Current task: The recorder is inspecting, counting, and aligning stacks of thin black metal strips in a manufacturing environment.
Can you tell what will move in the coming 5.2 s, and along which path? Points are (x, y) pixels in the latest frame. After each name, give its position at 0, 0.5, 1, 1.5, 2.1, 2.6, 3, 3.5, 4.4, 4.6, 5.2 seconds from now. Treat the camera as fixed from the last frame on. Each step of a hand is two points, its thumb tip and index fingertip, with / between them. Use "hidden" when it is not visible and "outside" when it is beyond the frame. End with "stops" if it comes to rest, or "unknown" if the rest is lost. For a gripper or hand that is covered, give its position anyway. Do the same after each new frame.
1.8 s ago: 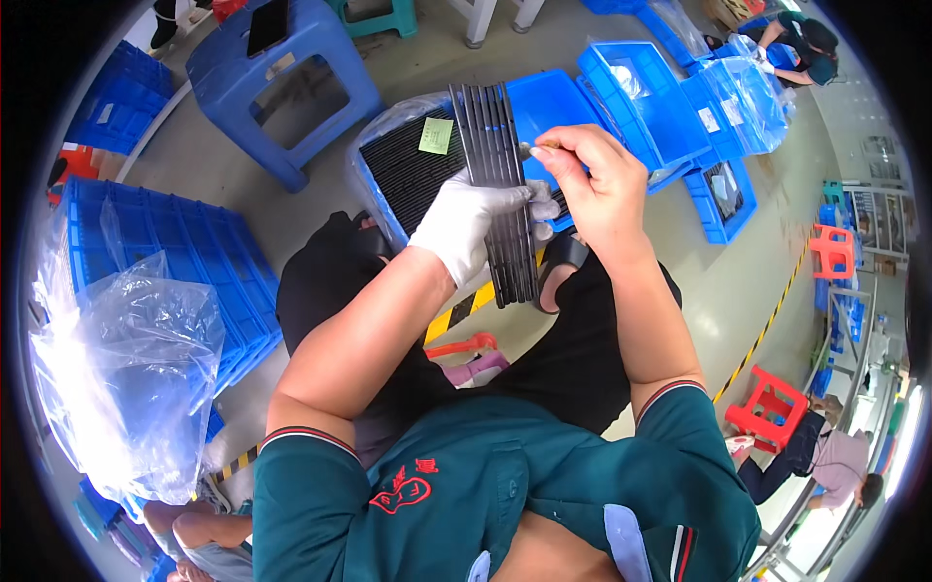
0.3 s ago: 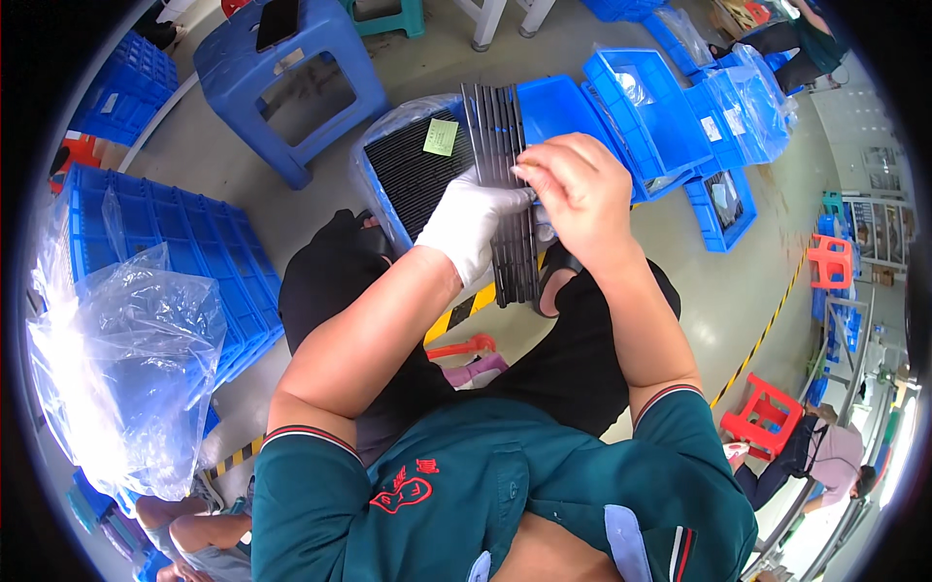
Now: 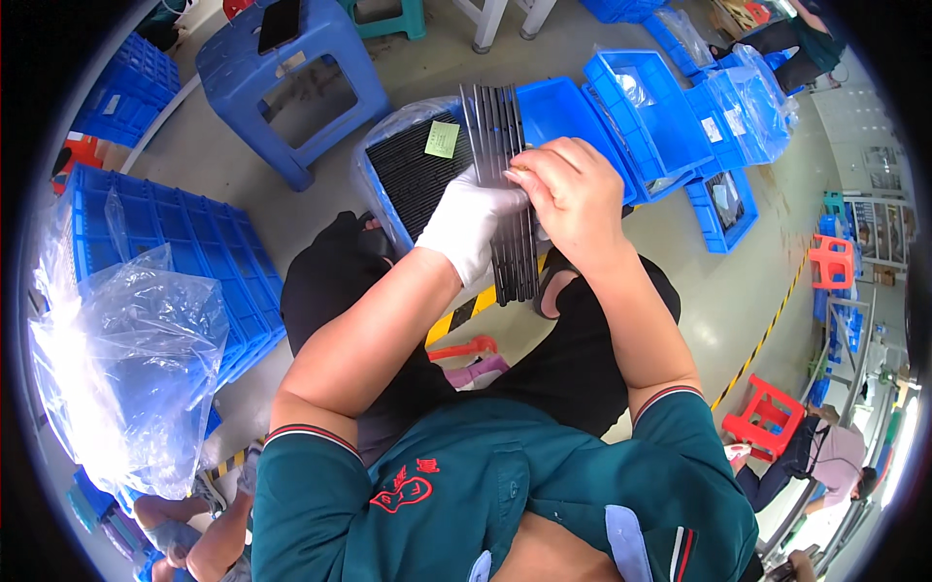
bundle of thin black strips: (502, 194) (506, 194) (507, 195) (512, 194) (512, 195) (515, 196) stops
small metal scraper with a brass-coloured handle: (515, 170) (529, 158) (530, 158) (530, 159) (519, 174) (533, 161) (529, 166) (536, 161) (525, 177) (521, 178) (524, 168)
left hand: (527, 194)/(529, 171) (531, 191)/(536, 170) (523, 189)/(528, 171) (540, 192)/(544, 166) (535, 195)/(538, 173) (540, 192)/(546, 175) (536, 196)/(542, 177) (542, 203)/(550, 181) (547, 207)/(557, 184) (545, 206)/(553, 188) (542, 201)/(550, 186)

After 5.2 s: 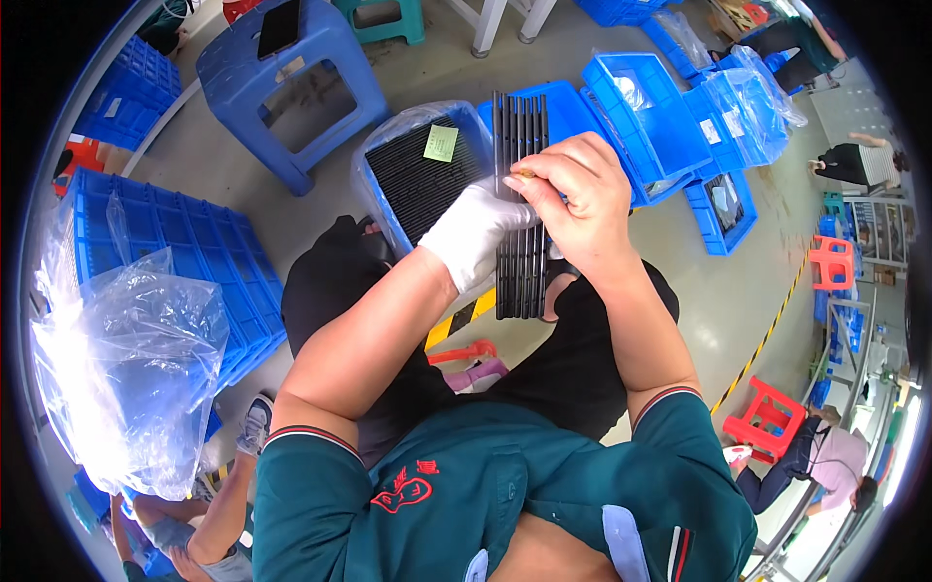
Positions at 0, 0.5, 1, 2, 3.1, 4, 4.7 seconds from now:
bundle of thin black strips: (520, 204) (521, 203) (520, 203) (482, 178) (475, 177) stops
left hand: (540, 205)/(548, 190) (545, 209)/(553, 187) (539, 206)/(545, 193) (491, 141)/(506, 141) (493, 148)/(499, 142) (487, 146)/(492, 140) (486, 140)/(492, 134)
right hand: (515, 183)/(527, 174) (523, 178)/(535, 171) (511, 192)/(513, 181) (534, 185)/(543, 178) (517, 193)/(521, 186) (500, 208)/(501, 196) (508, 190)/(513, 180)

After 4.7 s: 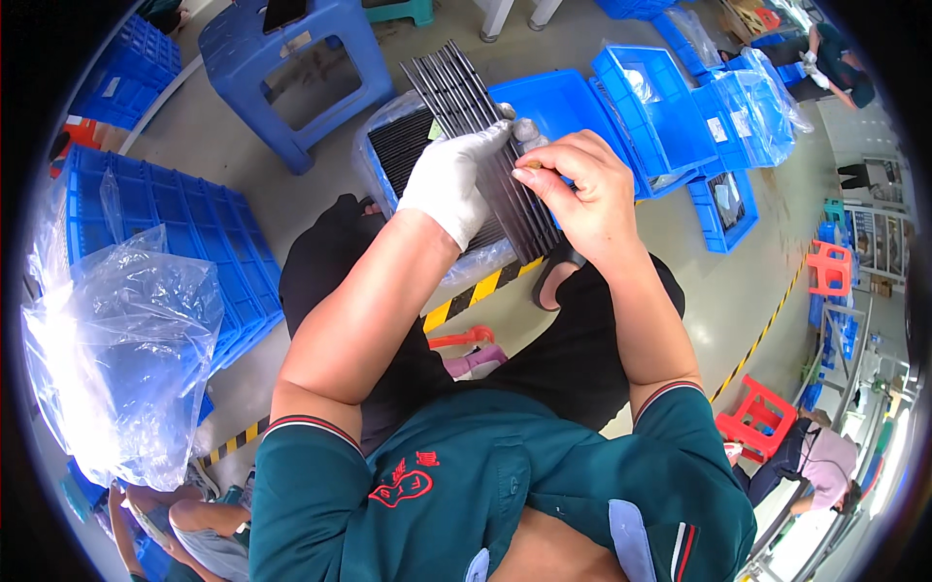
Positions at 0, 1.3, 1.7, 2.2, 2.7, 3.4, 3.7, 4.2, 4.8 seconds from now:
bundle of thin black strips: (484, 153) (481, 150) (482, 148) (477, 147) (479, 148) (497, 151) (535, 150) (570, 164) (577, 197)
small metal scraper with a brass-coloured handle: (524, 166) (512, 178) (516, 165) (506, 178) (508, 171) (575, 146) (672, 239) (674, 323) (687, 309)
left hand: (500, 122)/(507, 116) (505, 120)/(513, 115) (501, 119)/(508, 113) (503, 120)/(509, 115) (504, 122)/(509, 115) (509, 119)/(520, 114) (547, 123)/(552, 121) (584, 165)/(583, 165) (586, 211)/(575, 208)
right hand: (523, 173)/(528, 163) (509, 186)/(515, 174) (514, 172)/(517, 162) (506, 183)/(510, 170) (508, 177)/(514, 169) (563, 154)/(573, 149) (670, 241)/(675, 234) (663, 332)/(679, 309) (685, 318)/(686, 300)

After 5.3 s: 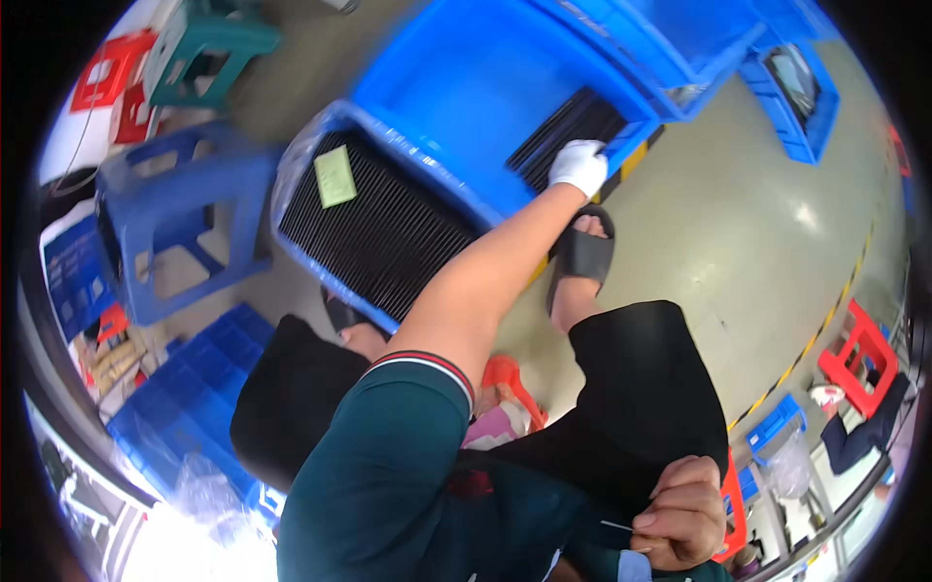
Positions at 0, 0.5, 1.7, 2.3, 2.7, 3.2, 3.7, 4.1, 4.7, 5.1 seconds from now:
bundle of thin black strips: hidden hidden (399, 226) (393, 261) (381, 310) (296, 372) (268, 436) (246, 452) (385, 534) (380, 517)
small metal scraper with a brass-coloured handle: (635, 530) (595, 548) (543, 527) (524, 522) (526, 466) (488, 453) (414, 486) (300, 521) hidden hidden
left hand: (603, 156)/(601, 148) (427, 246)/(417, 227) (402, 227)/(398, 223) (401, 255)/(410, 244) (357, 293)/(378, 260) (238, 342)/(243, 345) (229, 414)/(234, 413) (213, 452)/(206, 428) (394, 548)/(440, 512) (378, 536)/(421, 505)
right hand: (615, 552)/(639, 521) (575, 561)/(595, 540) (529, 531)/(543, 520) (521, 518)/(524, 518) (520, 468)/(524, 462) (506, 470)/(496, 442) (376, 495)/(359, 468) (320, 576)/(293, 524) (263, 486)/(274, 466) (213, 405)/(228, 368)

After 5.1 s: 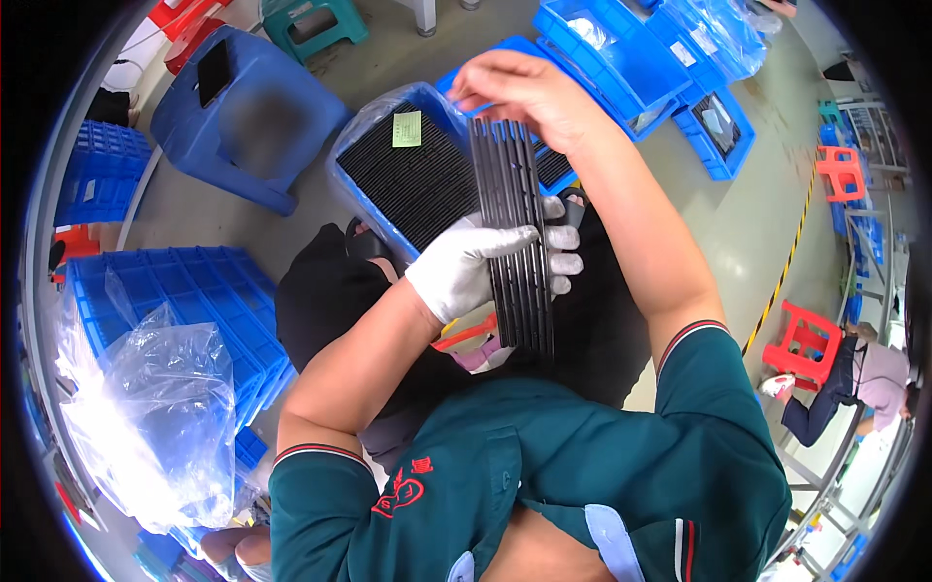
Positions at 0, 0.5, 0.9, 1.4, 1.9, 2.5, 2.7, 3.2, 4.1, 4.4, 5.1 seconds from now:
bundle of thin black strips: (514, 240) (493, 199) (496, 198) (497, 201) (496, 201) (502, 205) (503, 205) (509, 211) (513, 219) (503, 209) (464, 182)
left hand: (531, 226)/(561, 206) (512, 192)/(536, 165) (518, 190)/(537, 169) (519, 192)/(538, 173) (517, 194)/(539, 174) (521, 203)/(548, 176) (521, 202)/(549, 178) (524, 207)/(552, 183) (534, 218)/(559, 199) (520, 203)/(545, 177) (491, 176)/(497, 151)
right hand: (476, 73)/(464, 83) (506, 99)/(496, 89) (489, 120)/(487, 107) (486, 124)/(482, 109) (488, 121)/(485, 107) (483, 124)/(478, 108) (484, 123)/(478, 107) (480, 124)/(475, 103) (477, 128)/(469, 104) (518, 66)/(507, 55) (486, 129)/(479, 115)

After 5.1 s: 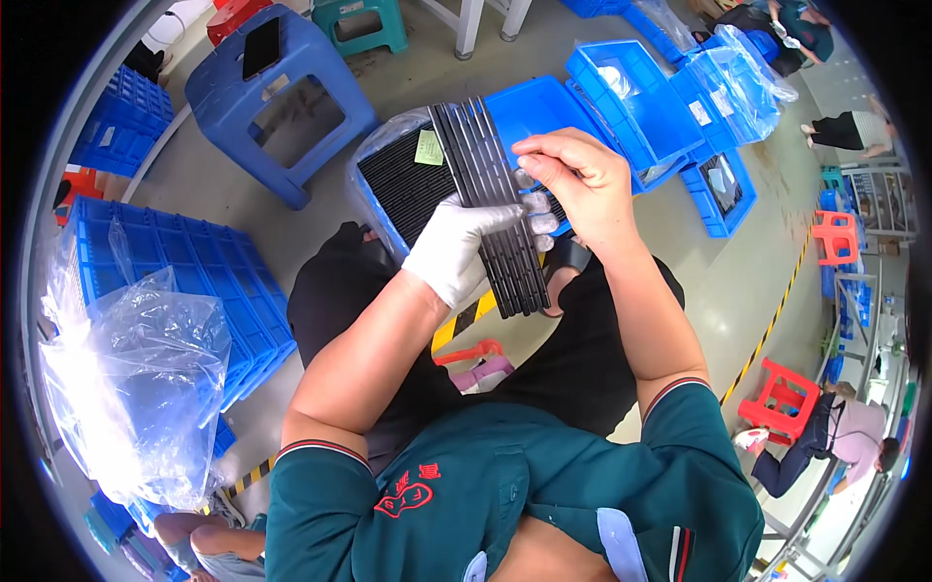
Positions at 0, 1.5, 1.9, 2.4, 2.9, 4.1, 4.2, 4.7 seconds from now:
small metal scraper with a brass-coloured handle: (526, 156) hidden (502, 165) (487, 177) (506, 169) (500, 167) stops
left hand: (519, 206)/(527, 183) (509, 206)/(509, 184) (510, 199)/(513, 180) (503, 201)/(504, 181) (508, 197)/(512, 178) stops
right hand: (523, 162)/(519, 147) (494, 183)/(497, 174) (500, 173)/(502, 160) (489, 186)/(492, 171) (502, 173)/(503, 160) (498, 173)/(499, 162) (496, 181)/(495, 170) (495, 174)/(496, 162)

